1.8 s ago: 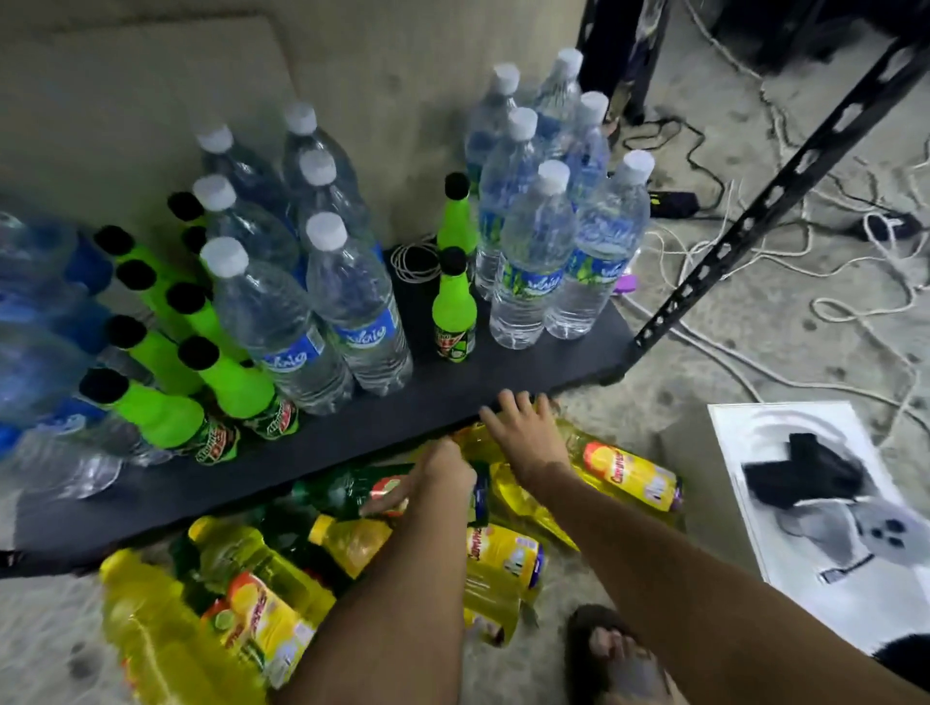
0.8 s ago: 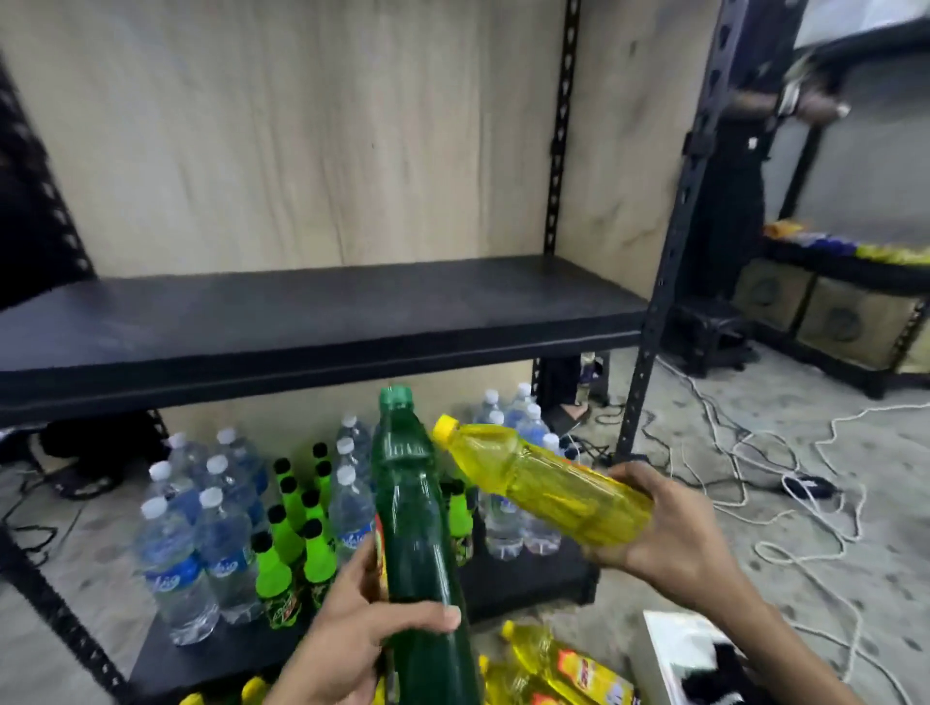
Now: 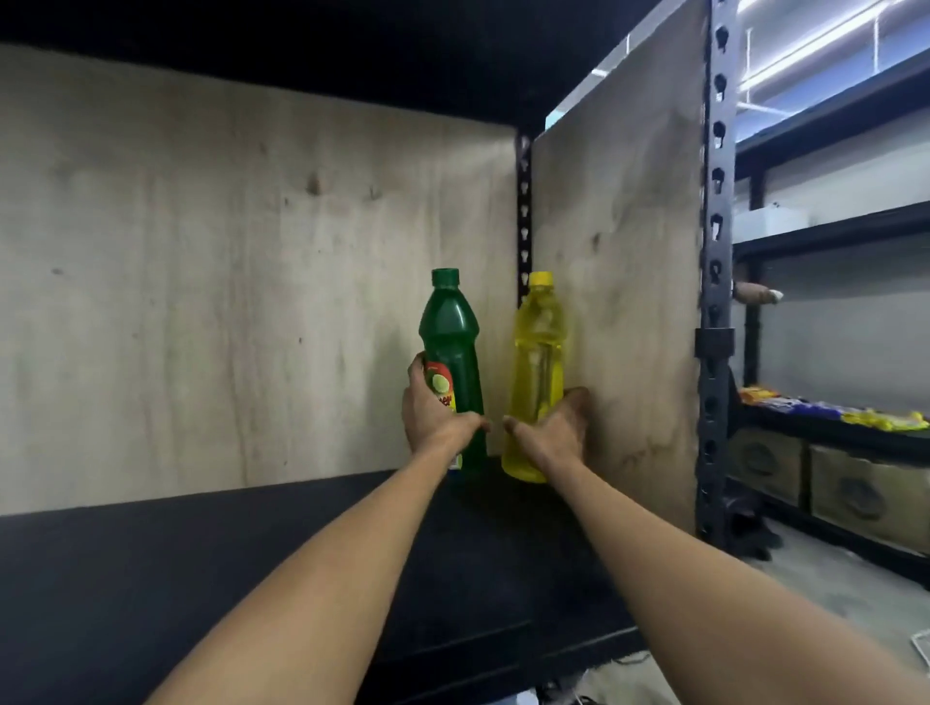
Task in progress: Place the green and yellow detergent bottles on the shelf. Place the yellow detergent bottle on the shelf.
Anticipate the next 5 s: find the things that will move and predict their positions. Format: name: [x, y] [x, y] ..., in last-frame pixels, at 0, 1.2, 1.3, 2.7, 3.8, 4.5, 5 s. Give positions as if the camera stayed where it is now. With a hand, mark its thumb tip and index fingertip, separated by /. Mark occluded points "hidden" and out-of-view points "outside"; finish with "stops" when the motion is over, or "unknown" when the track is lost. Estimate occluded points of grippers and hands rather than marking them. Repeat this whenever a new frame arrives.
green detergent bottle: [452, 371] [468, 410] stops
yellow detergent bottle: [536, 378] [514, 533] [514, 533] [514, 533] [514, 533] hidden hidden
yellow detergent bottle: outside outside outside outside [431, 404] [430, 395] [430, 395]
yellow detergent bottle: outside outside outside outside [530, 405] [521, 408] [521, 408]
left hand: [493, 419]/[424, 357] outside outside outside [473, 429]/[421, 380] outside outside
right hand: [505, 416]/[566, 396] outside outside outside [513, 427]/[554, 390] outside outside

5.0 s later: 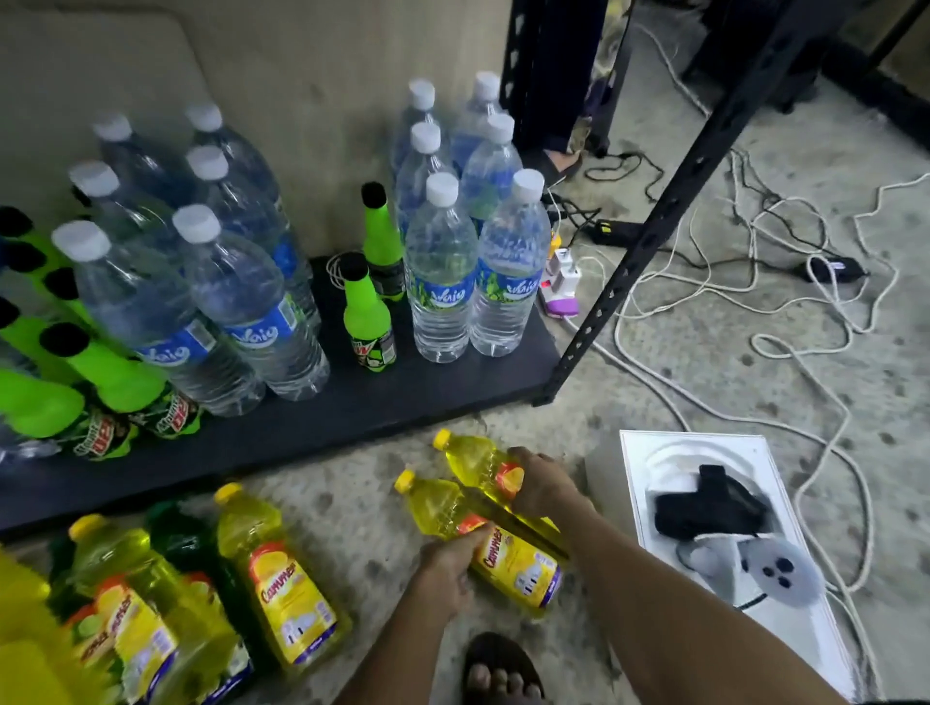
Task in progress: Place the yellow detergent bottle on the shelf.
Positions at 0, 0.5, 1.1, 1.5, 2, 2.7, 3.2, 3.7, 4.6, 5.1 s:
yellow detergent bottle: [480, 541] [454, 548] hidden hidden hidden outside stops
yellow detergent bottle: [145, 618] [145, 618] [145, 618] [145, 618] [145, 618] [145, 618] [136, 611] [56, 646] hidden hidden
left hand: [498, 528]/[483, 552] [480, 541]/[448, 543] unknown
right hand: [506, 501]/[509, 450] [521, 498]/[521, 443] [802, 271]/outside unknown

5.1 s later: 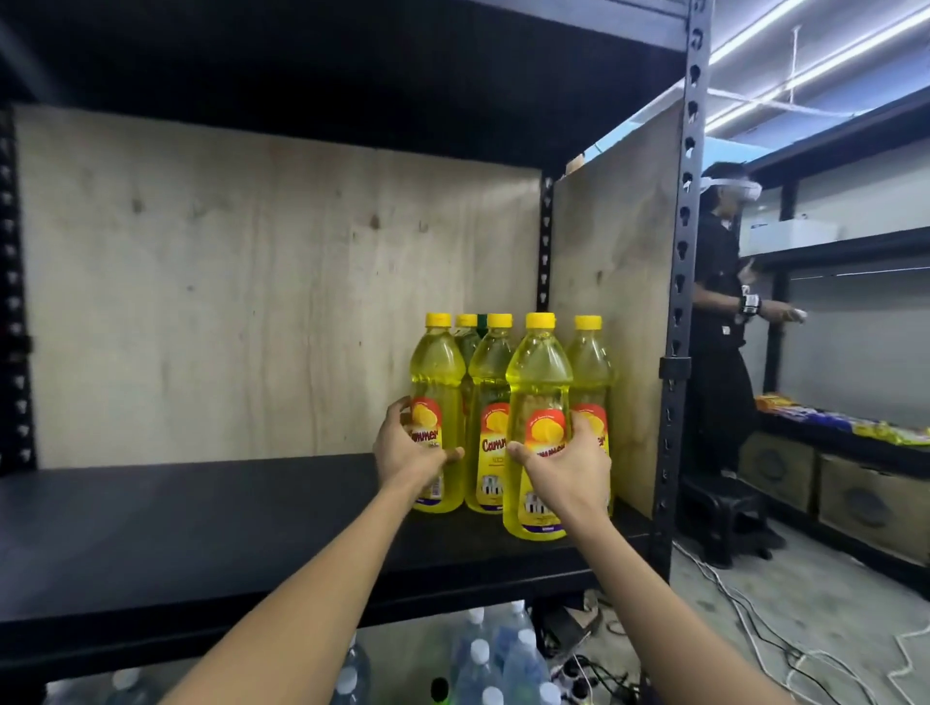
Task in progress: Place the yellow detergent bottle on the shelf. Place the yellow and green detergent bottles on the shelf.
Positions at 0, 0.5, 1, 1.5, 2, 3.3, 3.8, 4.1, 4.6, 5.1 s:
yellow detergent bottle: hidden hidden outside outside outside [380, 409] stops
green detergent bottle: outside outside outside outside outside [459, 426] [477, 426] stops
left hand: [469, 446]/[410, 403] outside/[127, 674] outside outside outside [390, 462]/[354, 410] outside outside outside outside
right hand: [504, 441]/[561, 417] outside/[413, 687] outside outside outside [430, 473]/[491, 420] outside outside outside outside

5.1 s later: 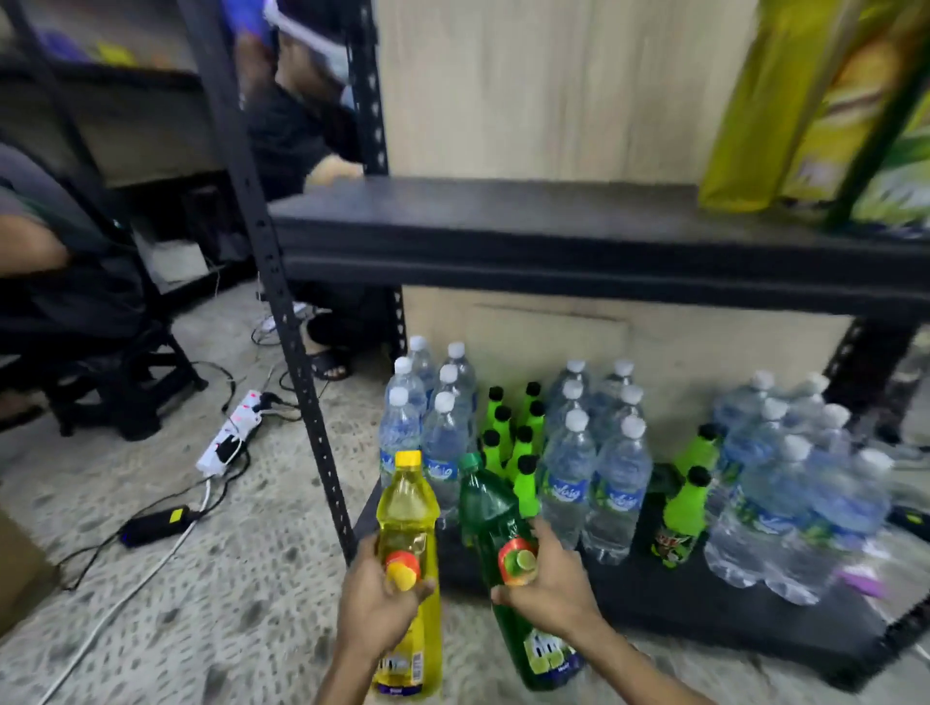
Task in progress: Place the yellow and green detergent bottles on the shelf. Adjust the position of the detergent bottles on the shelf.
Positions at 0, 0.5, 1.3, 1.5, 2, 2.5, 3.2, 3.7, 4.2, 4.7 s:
green detergent bottle: [894, 153] [894, 153] [894, 153] [894, 153] [894, 153] [894, 153] [894, 153] [894, 153] [914, 107] outside
yellow detergent bottle: [407, 574] [443, 46] [603, 75] [604, 73] [605, 67] [453, 57] [427, 91] [442, 58] stops
green detergent bottle: [516, 570] [722, 10] [708, 72] [710, 65] stops
left hand: [437, 589]/[396, 538] [494, 131]/outside [643, 90]/[565, 39] [644, 106]/[560, 41] [630, 191]/[566, 163] [470, 156]/[430, 120] [450, 165]/[422, 155] [578, 105]/[584, 68] outside/[848, 132] [802, 83]/[677, 44]
right hand: [487, 596]/[523, 521] [657, 59]/outside [657, 92]/[747, 45] [666, 111]/[759, 42] outside outside [398, 48]/outside outside outside outside

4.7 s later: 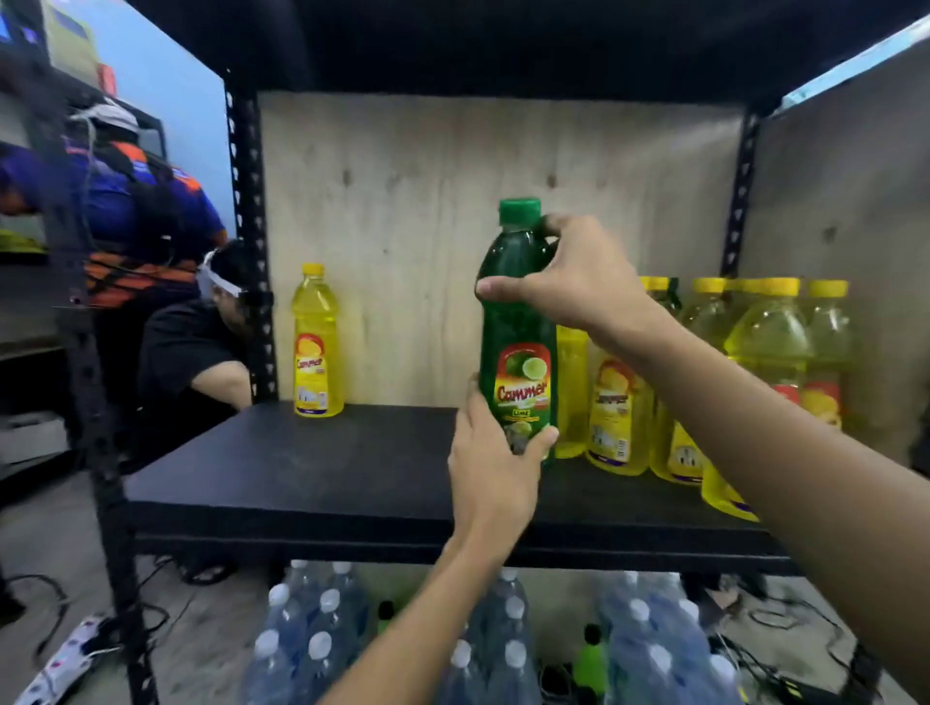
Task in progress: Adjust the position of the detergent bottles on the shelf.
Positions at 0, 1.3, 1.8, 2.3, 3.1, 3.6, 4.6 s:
yellow detergent bottle: [692, 407] [692, 407] [692, 407] hidden hidden hidden [702, 384]
yellow detergent bottle: [763, 378] hidden [760, 404] [698, 392] [291, 357] [280, 357] [289, 368]
green detergent bottle: [519, 334] [404, 341] stops
left hand: [554, 426]/[478, 382] [400, 398]/[382, 351] [727, 460]/[694, 409] [739, 470]/[645, 406] [313, 424]/[288, 371] [301, 422]/[280, 376] [716, 465]/[668, 407]
right hand: [470, 287]/[513, 248] [413, 296]/[425, 273] [725, 305]/[764, 260] [632, 341]/[673, 255] [264, 304]/[309, 255] [249, 302]/[292, 254] [674, 334]/[716, 306]

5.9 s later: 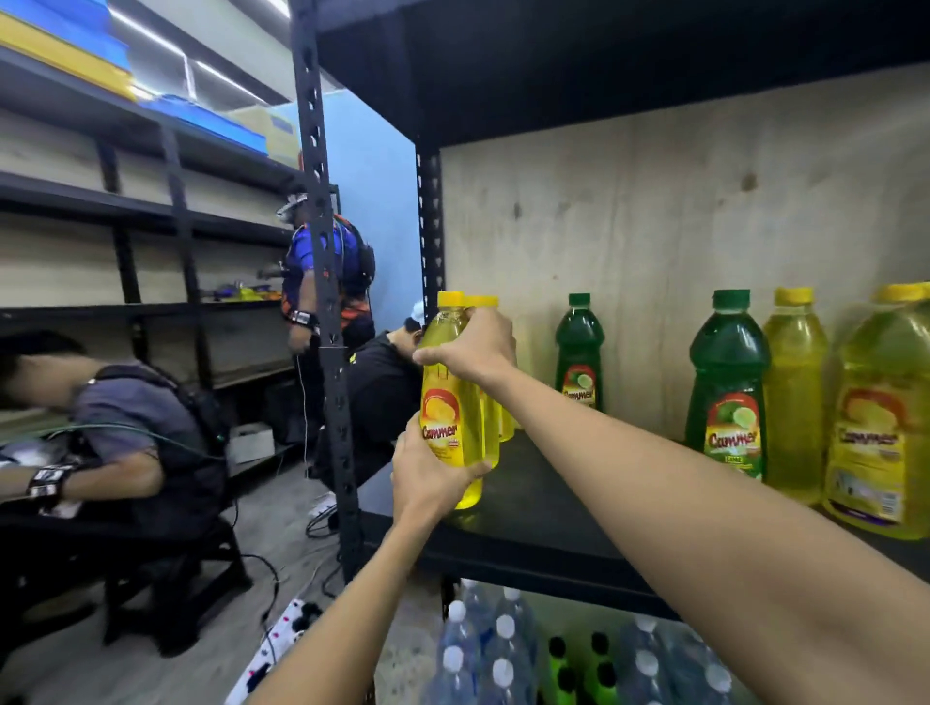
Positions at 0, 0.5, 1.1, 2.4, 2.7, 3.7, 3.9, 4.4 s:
yellow detergent bottle: [882, 414] [882, 414] [882, 414] [882, 414] [882, 414] [687, 361] [675, 365] [676, 367]
green detergent bottle: [728, 395] [728, 395] [728, 401] [561, 390] stops
left hand: [496, 460]/[432, 414] [479, 465]/[425, 418] [780, 499]/[674, 447] [616, 467]/[573, 400] [843, 456]/[824, 415] [737, 421]/[662, 383] [714, 422]/[652, 388] [700, 434]/[633, 381]
right hand: [408, 353]/[454, 339] [405, 370]/[449, 336] [692, 374]/[737, 323] [618, 365]/[636, 325] [889, 333]/outside [671, 330]/[705, 290] [659, 339]/[686, 311] [668, 337]/[684, 307]

